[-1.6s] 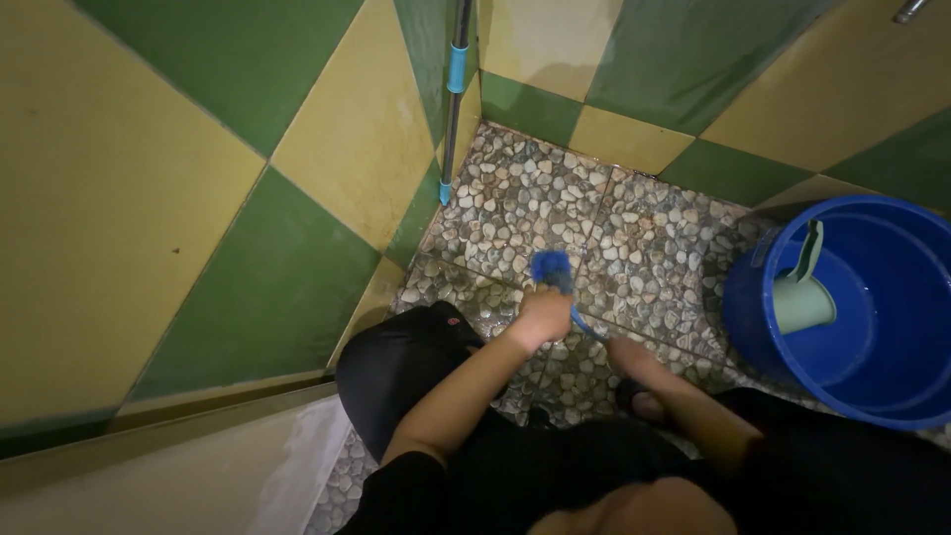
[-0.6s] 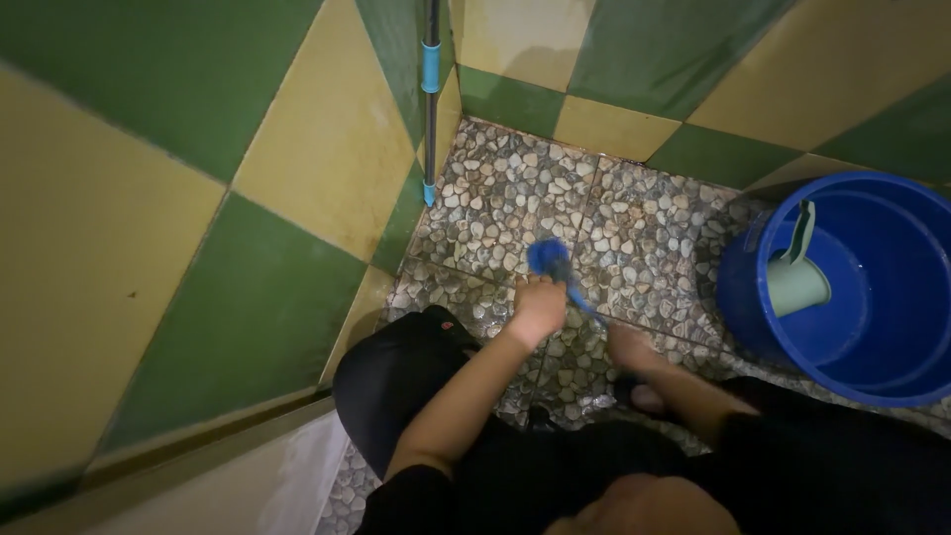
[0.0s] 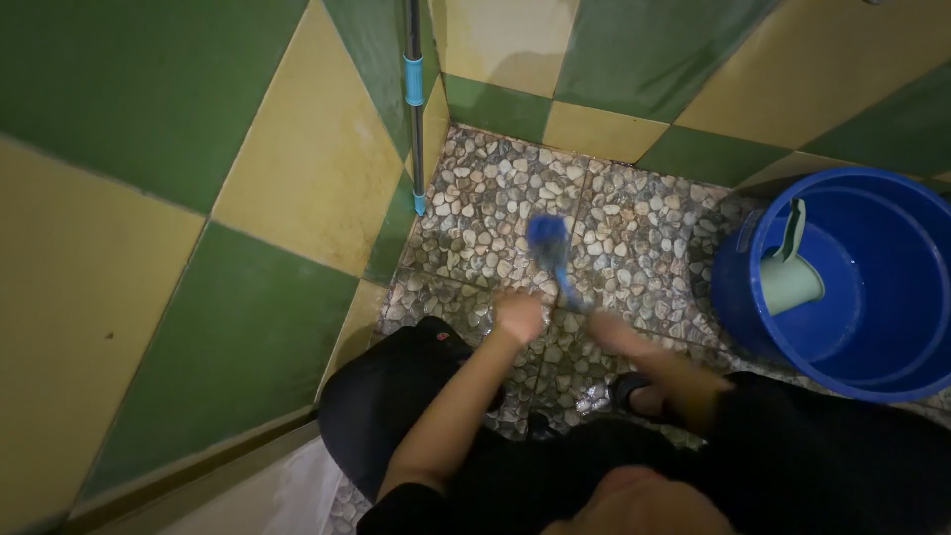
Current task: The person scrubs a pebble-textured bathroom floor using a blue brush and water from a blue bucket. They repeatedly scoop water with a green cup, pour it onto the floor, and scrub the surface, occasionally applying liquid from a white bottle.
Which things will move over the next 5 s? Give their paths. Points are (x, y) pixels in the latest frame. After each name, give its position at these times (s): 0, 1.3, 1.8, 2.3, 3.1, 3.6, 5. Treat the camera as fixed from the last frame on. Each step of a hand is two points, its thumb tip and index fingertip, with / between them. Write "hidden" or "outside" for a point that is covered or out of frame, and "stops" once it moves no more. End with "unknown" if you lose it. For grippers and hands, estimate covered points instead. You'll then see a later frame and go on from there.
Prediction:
blue long-handled scrub brush: (562, 273) (574, 248) (585, 219) (593, 289) (600, 216) (585, 177) (544, 246)
left hand: (530, 314)/(531, 301) (527, 310)/(526, 295) (537, 308)/(538, 299) (626, 330)/(626, 306) (638, 221)/(634, 226) (591, 208)/(591, 219) (570, 253)/(568, 263)
right hand: (587, 325)/(593, 323) (608, 304)/(615, 303) (601, 271)/(607, 251) (594, 335)/(607, 314) (646, 189)/(648, 211) (572, 218)/(577, 231) (551, 266)/(562, 281)

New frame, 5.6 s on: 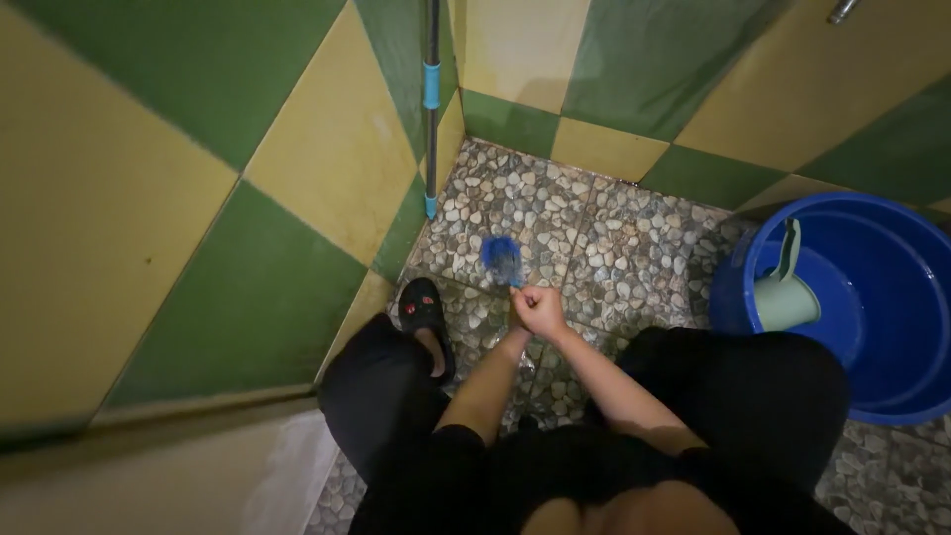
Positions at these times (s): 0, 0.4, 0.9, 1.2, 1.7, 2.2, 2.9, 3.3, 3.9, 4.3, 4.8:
blue long-handled scrub brush: (513, 278) (510, 191) (500, 195) (510, 261) (499, 290) (479, 207) (515, 156) (487, 171) (553, 221) (572, 248) (552, 258)
left hand: (536, 274)/(544, 284) (552, 208)/(553, 214) (522, 197)/(533, 206) (545, 275)/(546, 277) (545, 311)/(540, 304) (521, 237)/(522, 232) (554, 189)/(552, 188) (531, 196)/(529, 197) (592, 253)/(590, 252) (598, 277)/(595, 274) (580, 274)/(585, 269)
right hand: (514, 291)/(523, 304) (519, 206)/(526, 220) (499, 212)/(509, 228) (508, 272)/(518, 285) (525, 289)/(533, 305) (490, 219)/(497, 232) (529, 162)/(533, 167) (525, 174)/(526, 182) (582, 237)/(589, 251) (587, 262)/(591, 272) (565, 292)/(568, 289)

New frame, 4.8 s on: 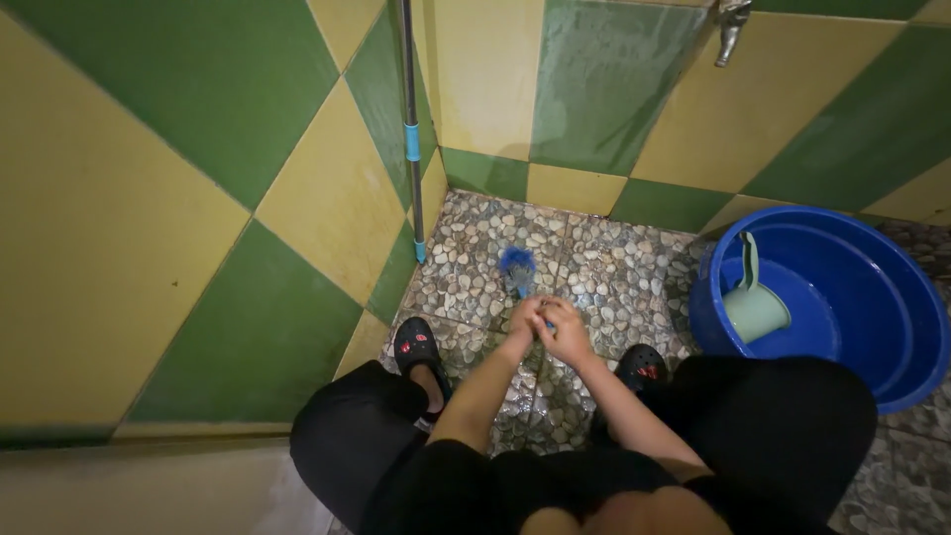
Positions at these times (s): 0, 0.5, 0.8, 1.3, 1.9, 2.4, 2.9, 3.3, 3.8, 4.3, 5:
blue long-handled scrub brush: (525, 290) (501, 244) (494, 251) (492, 280) (491, 329) (489, 327) (443, 317) (516, 333) (480, 316) (505, 313) (453, 271)
left hand: (552, 303)/(557, 299) (525, 276)/(527, 264) (523, 290)/(524, 271) (526, 318)/(524, 294) (515, 346)/(518, 315) (492, 352)/(491, 324) (492, 346)/(478, 311) (530, 362)/(538, 324) (519, 348)/(515, 309) (532, 338)/(532, 309) (535, 316)/(515, 290)
right hand: (537, 319)/(540, 316) (510, 283)/(519, 291) (531, 295)/(532, 281) (525, 320)/(527, 308) (544, 346)/(543, 345) (554, 330)/(551, 328) (494, 330)/(498, 327) (588, 340)/(585, 339) (533, 327)/(534, 324) (570, 321)/(572, 319) (493, 302)/(501, 298)

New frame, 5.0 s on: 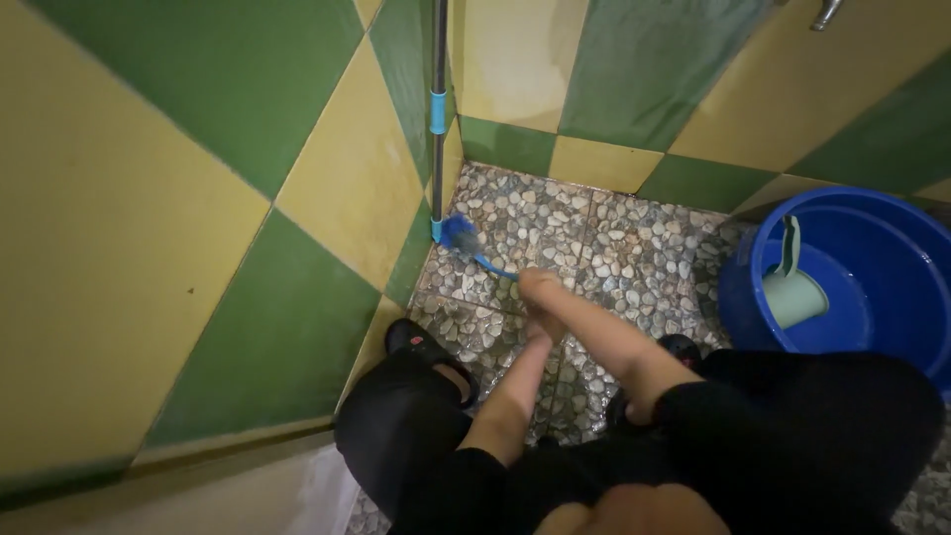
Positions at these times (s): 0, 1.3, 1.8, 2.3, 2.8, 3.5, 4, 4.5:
blue long-handled scrub brush: (486, 260) (495, 243) (560, 292) (497, 239) (606, 314) (523, 215) (582, 270) (537, 224)
left hand: (574, 309)/(552, 281) (552, 296)/(529, 265) (606, 333)/(604, 292) (549, 296)/(535, 269) (592, 316)/(580, 270) (570, 308)/(552, 273) (583, 305)/(565, 268) (575, 305)/(561, 275)
right hand: (528, 293)/(535, 289) (531, 273)/(541, 271) (622, 318)/(621, 315) (533, 280)/(545, 269) (677, 343)/(674, 340) (569, 243)/(568, 239) (659, 300)/(650, 291) (580, 262)/(581, 256)

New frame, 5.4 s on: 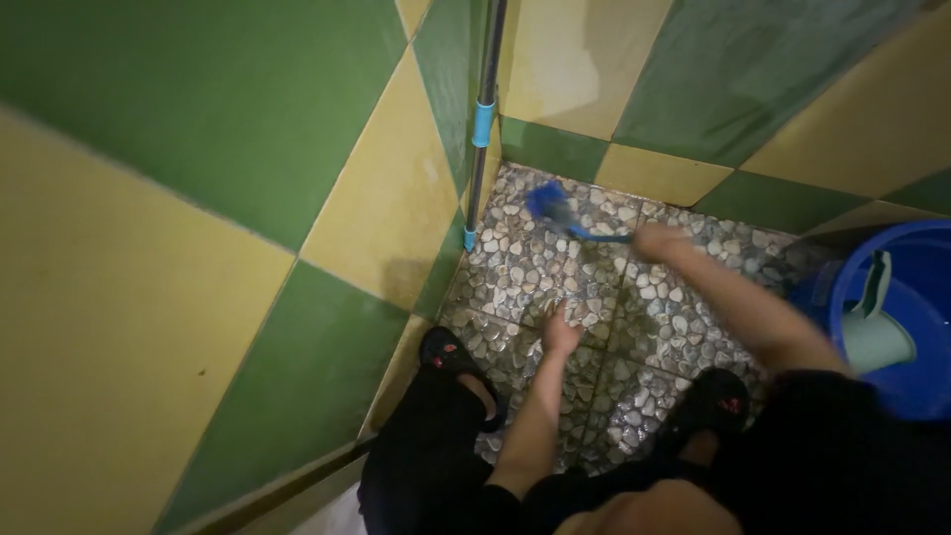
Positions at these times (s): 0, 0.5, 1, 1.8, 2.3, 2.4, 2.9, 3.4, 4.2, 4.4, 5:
blue long-handled scrub brush: (582, 232) (609, 241) (521, 247) (537, 278) (577, 260) (569, 306) (623, 258) (614, 308) (548, 311) (563, 301) (591, 342)
left hand: (587, 322)/(566, 291) (585, 324)/(567, 293) (574, 311)/(569, 294) (575, 309)/(553, 289) (577, 316)/(568, 288) (588, 323)/(584, 294) (584, 325)/(582, 298) (611, 384)/(624, 341) (582, 343)/(590, 312) (579, 345)/(587, 314) (556, 349)/(559, 317)
right hand: (638, 243)/(641, 246) (661, 282)/(664, 273) (555, 302)/(560, 298) (589, 323)/(590, 318) (617, 310)/(621, 314) (619, 353)/(620, 350) (648, 305)/(650, 306) (665, 350)/(664, 348) (609, 358)/(611, 350) (605, 346)/(607, 342) (656, 378)/(658, 372)

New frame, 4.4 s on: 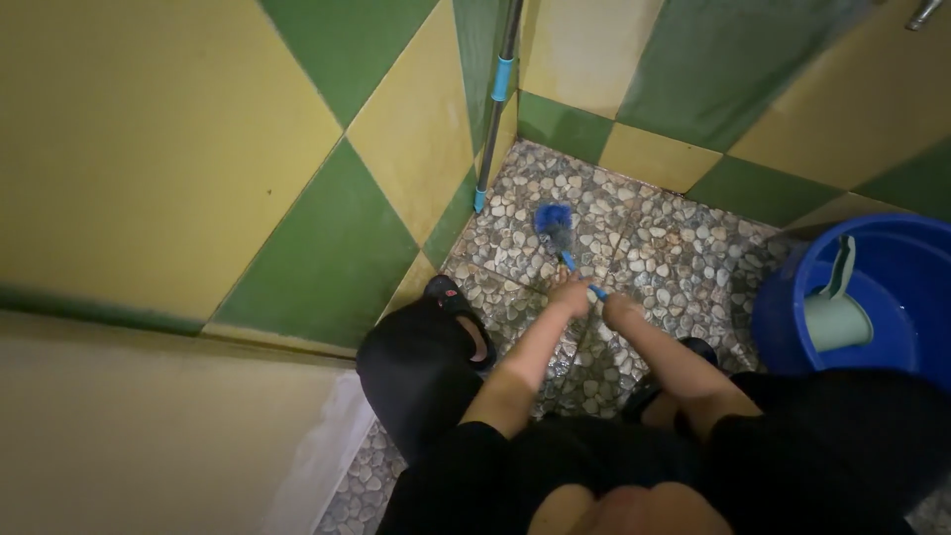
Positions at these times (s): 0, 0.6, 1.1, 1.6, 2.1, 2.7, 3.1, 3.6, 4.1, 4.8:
blue long-handled scrub brush: (571, 263) (593, 304) (526, 279) (594, 289) (562, 260) (568, 313) (600, 310) (626, 311) (686, 298) outside
left hand: (581, 303)/(592, 276) (559, 303)/(565, 275) (528, 313)/(532, 302) (519, 301)/(521, 288) (560, 301)/(571, 280) (560, 295)/(571, 275) (580, 305)/(598, 282) (614, 299)/(626, 279) (620, 302)/(640, 283) outside
right hand: (606, 309)/(609, 306) (652, 342)/(655, 337) (574, 320)/(576, 313) (661, 338)/(664, 328) (595, 308)/(599, 304) (627, 345)/(627, 340) (654, 331)/(655, 327) (679, 337)/(676, 333) (736, 329)/(734, 330) outside

